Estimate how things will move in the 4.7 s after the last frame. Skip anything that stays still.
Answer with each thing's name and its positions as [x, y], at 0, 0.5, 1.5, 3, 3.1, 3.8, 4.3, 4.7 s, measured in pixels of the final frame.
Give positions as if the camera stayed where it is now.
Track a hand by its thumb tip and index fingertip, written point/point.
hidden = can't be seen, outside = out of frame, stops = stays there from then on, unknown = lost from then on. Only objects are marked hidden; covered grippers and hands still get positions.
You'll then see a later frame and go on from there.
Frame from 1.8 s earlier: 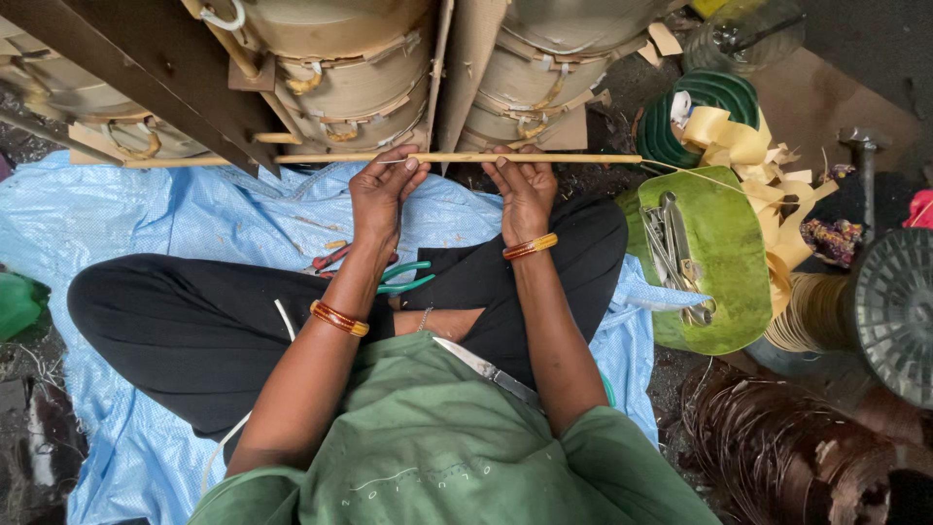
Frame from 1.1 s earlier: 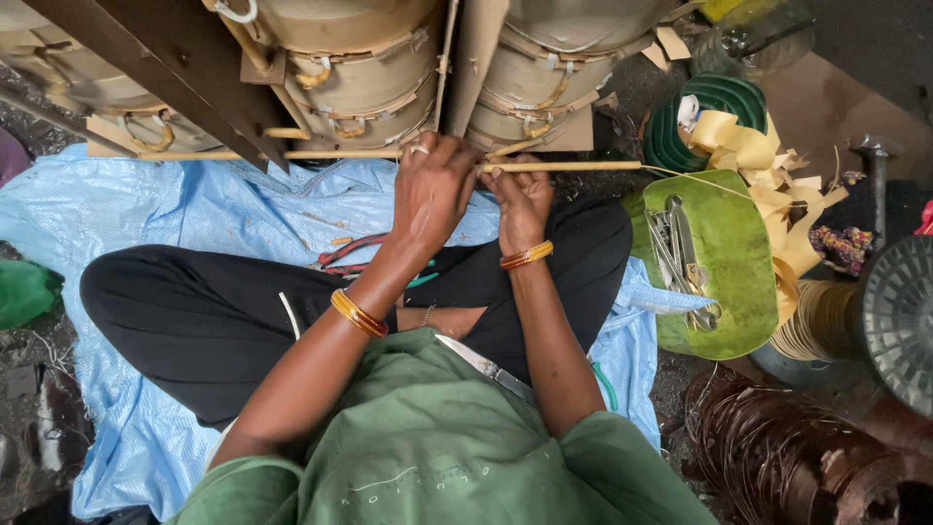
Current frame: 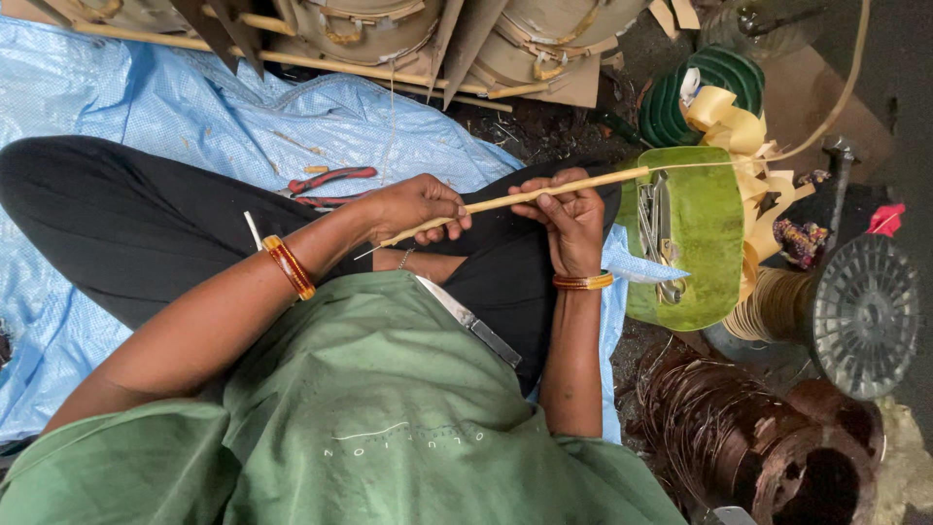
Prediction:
wire with tan paper sleeve: [510, 200] [502, 206] [467, 202] [515, 213] [519, 201] [570, 133] [585, 145] [573, 130]
metal knife: [469, 321] [469, 321] [469, 321] [469, 321] [469, 321] [559, 252] [557, 240] [554, 236]
left hand: [462, 214]/[464, 230] [456, 193]/[466, 205] [450, 195]/[456, 210] [379, 280]/[421, 259] [412, 252]/[437, 244] [454, 232]/[479, 202] [483, 250]/[503, 220] [480, 241]/[500, 209]
right hand: [540, 193]/[551, 182] [502, 205]/[501, 204] [472, 209]/[469, 210] [523, 213]/[500, 188] [516, 232]/[513, 207] [539, 260]/[541, 252] [519, 236]/[524, 242] [533, 237]/[535, 218]

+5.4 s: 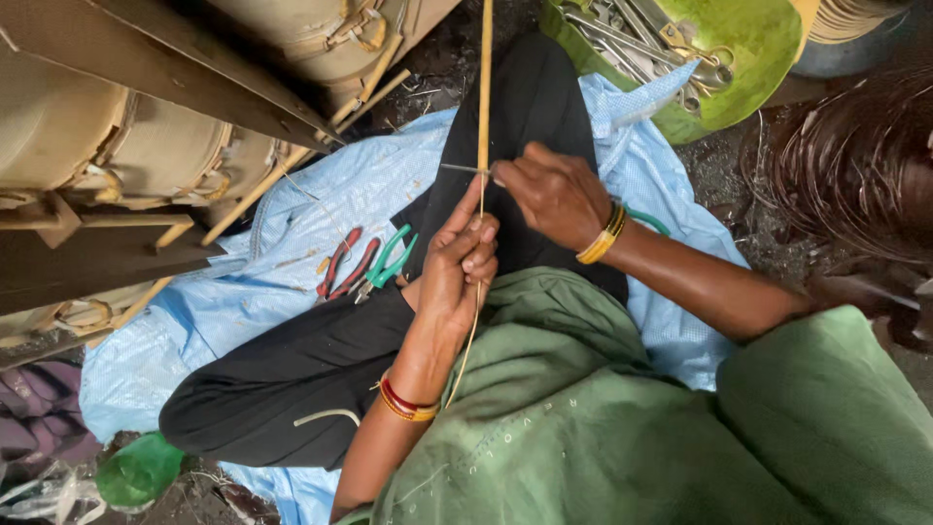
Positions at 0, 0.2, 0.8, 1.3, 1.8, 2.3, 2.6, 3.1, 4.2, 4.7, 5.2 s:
wire with tan paper sleeve: [485, 66] [490, 68] [472, 68] [473, 76] [496, 71] [512, 85] [513, 89] [503, 88] [513, 100] stops
metal knife: [503, 175] [505, 174] [501, 175] [492, 202] [529, 164] [541, 176] [540, 177] [534, 183] [539, 189] [532, 191] [532, 196]
left hand: [480, 228]/[481, 183] [477, 228]/[478, 183] [469, 225]/[471, 182] [470, 232]/[473, 189] [479, 241]/[490, 201] [488, 206]/[496, 212] [490, 208]/[496, 218] [479, 218]/[475, 222] [478, 250]/[470, 241] [478, 234]/[489, 237] [487, 224]/[489, 228]
right hand: [510, 192]/[503, 181] [505, 195]/[499, 185] [501, 197]/[497, 189] [493, 206]/[483, 192] [501, 145]/[495, 155] [508, 165]/[508, 175] [510, 165]/[508, 180] [506, 175]/[501, 187] [506, 179]/[500, 188] [502, 186]/[496, 195] [500, 188]/[495, 195]

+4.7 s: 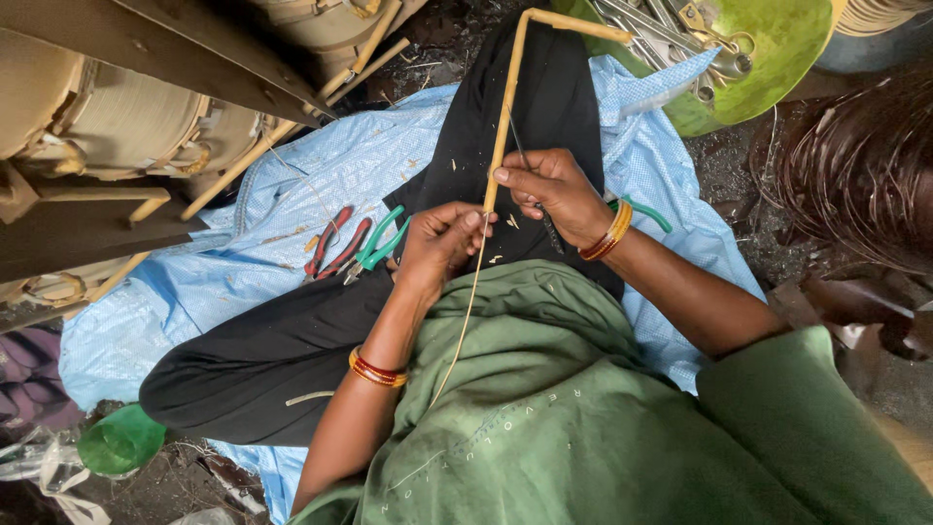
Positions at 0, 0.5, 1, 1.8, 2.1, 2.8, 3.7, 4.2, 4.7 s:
wire with tan paper sleeve: [510, 88] [514, 83] [510, 82] [465, 82] [384, 165] [344, 192] [339, 241] [348, 242] [357, 244]
metal knife: [532, 178] [531, 183] [519, 188] [441, 267] [468, 275] stops
left hand: [473, 221]/[485, 224] [484, 211]/[485, 216] [466, 232]/[465, 231] [375, 322]/[376, 284] [314, 308]/[302, 280] [367, 274]/[357, 252] [380, 257]/[371, 240] unknown
right hand: [501, 173]/[495, 181] [499, 175]/[494, 181] [488, 187]/[485, 192] [449, 300]/[439, 263] outside outside outside outside outside

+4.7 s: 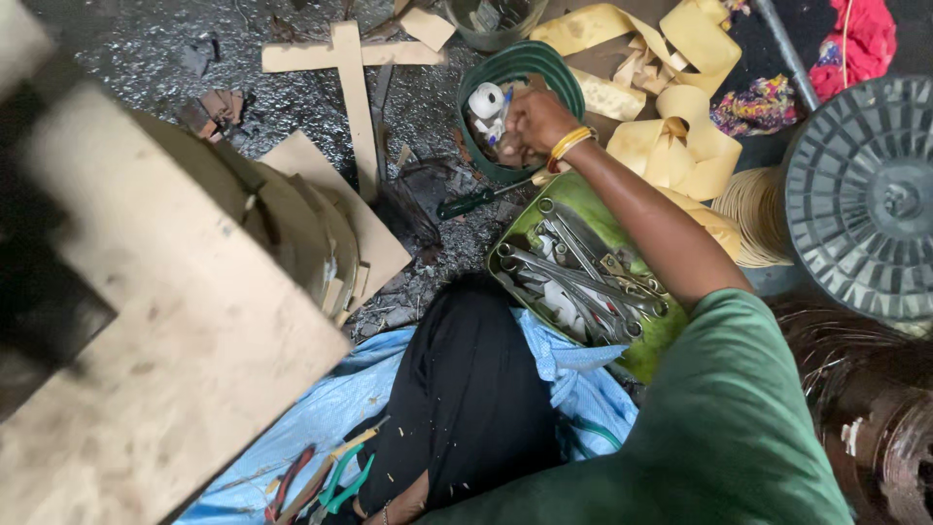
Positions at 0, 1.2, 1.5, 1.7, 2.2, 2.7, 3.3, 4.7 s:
wire with tan paper sleeve: [321, 474] outside outside outside outside outside [344, 500] outside
small brown cardboard spacer: hidden hidden hidden hidden hidden outside [323, 513] outside
left hand: [325, 485]/[315, 462] outside/[111, 497] [223, 494]/[199, 446] [233, 492]/[203, 448] [278, 469]/[253, 429] [379, 473]/[318, 438] [381, 463]/[373, 441] outside

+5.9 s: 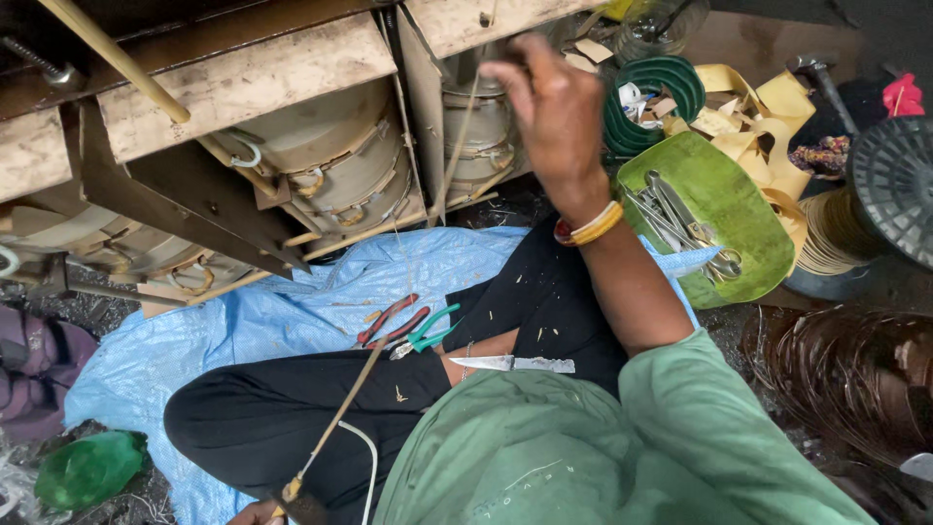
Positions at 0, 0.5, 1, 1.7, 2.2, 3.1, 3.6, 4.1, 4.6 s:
wire with tan paper sleeve: [289, 493] [373, 382] [438, 275] [478, 240] [494, 212] [474, 194] [471, 156] [478, 145] [471, 149]
small brown cardboard spacer: [302, 508] [399, 381] [489, 217] [470, 193] [473, 152] [450, 152] [430, 107] [416, 95] [402, 108]
left hand: [302, 500]/[304, 494] [365, 403]/[370, 385] [480, 217]/[477, 234] [460, 171]/[484, 190] [466, 125]/[480, 165] unknown

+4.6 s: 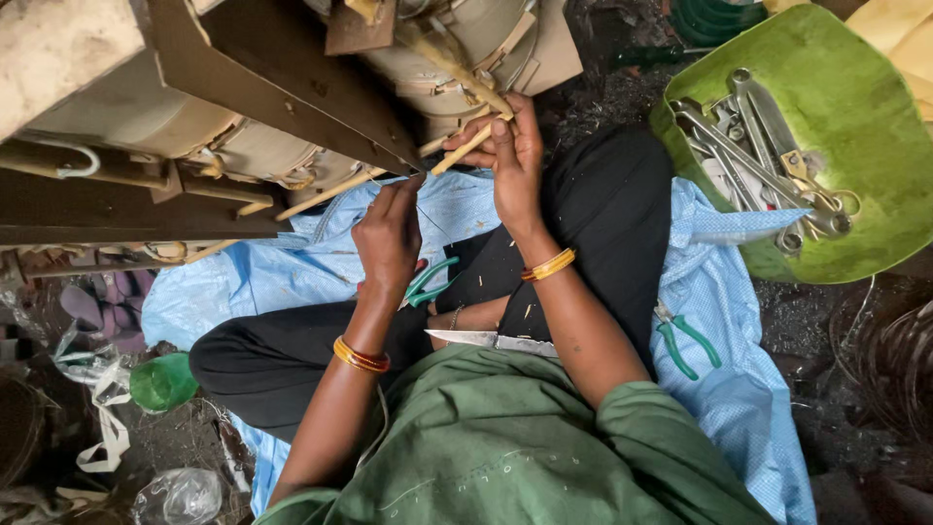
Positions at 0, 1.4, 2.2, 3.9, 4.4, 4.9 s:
wire with tan paper sleeve: [459, 73] [449, 64] [448, 67] [465, 54] [428, 79] hidden
small brown cardboard spacer: [360, 26] [371, 25] [393, 12] outside [387, 6] hidden
left hand: [407, 202]/[418, 179] [392, 169]/[373, 147] [413, 163]/[392, 133] [405, 141]/[404, 143] [415, 147]/[378, 140] unknown
right hand: [501, 120]/[494, 97] [478, 108]/[471, 86] [456, 115]/[456, 105] [461, 99]/[460, 94] [484, 128]/[479, 111] [501, 356]/[506, 332]

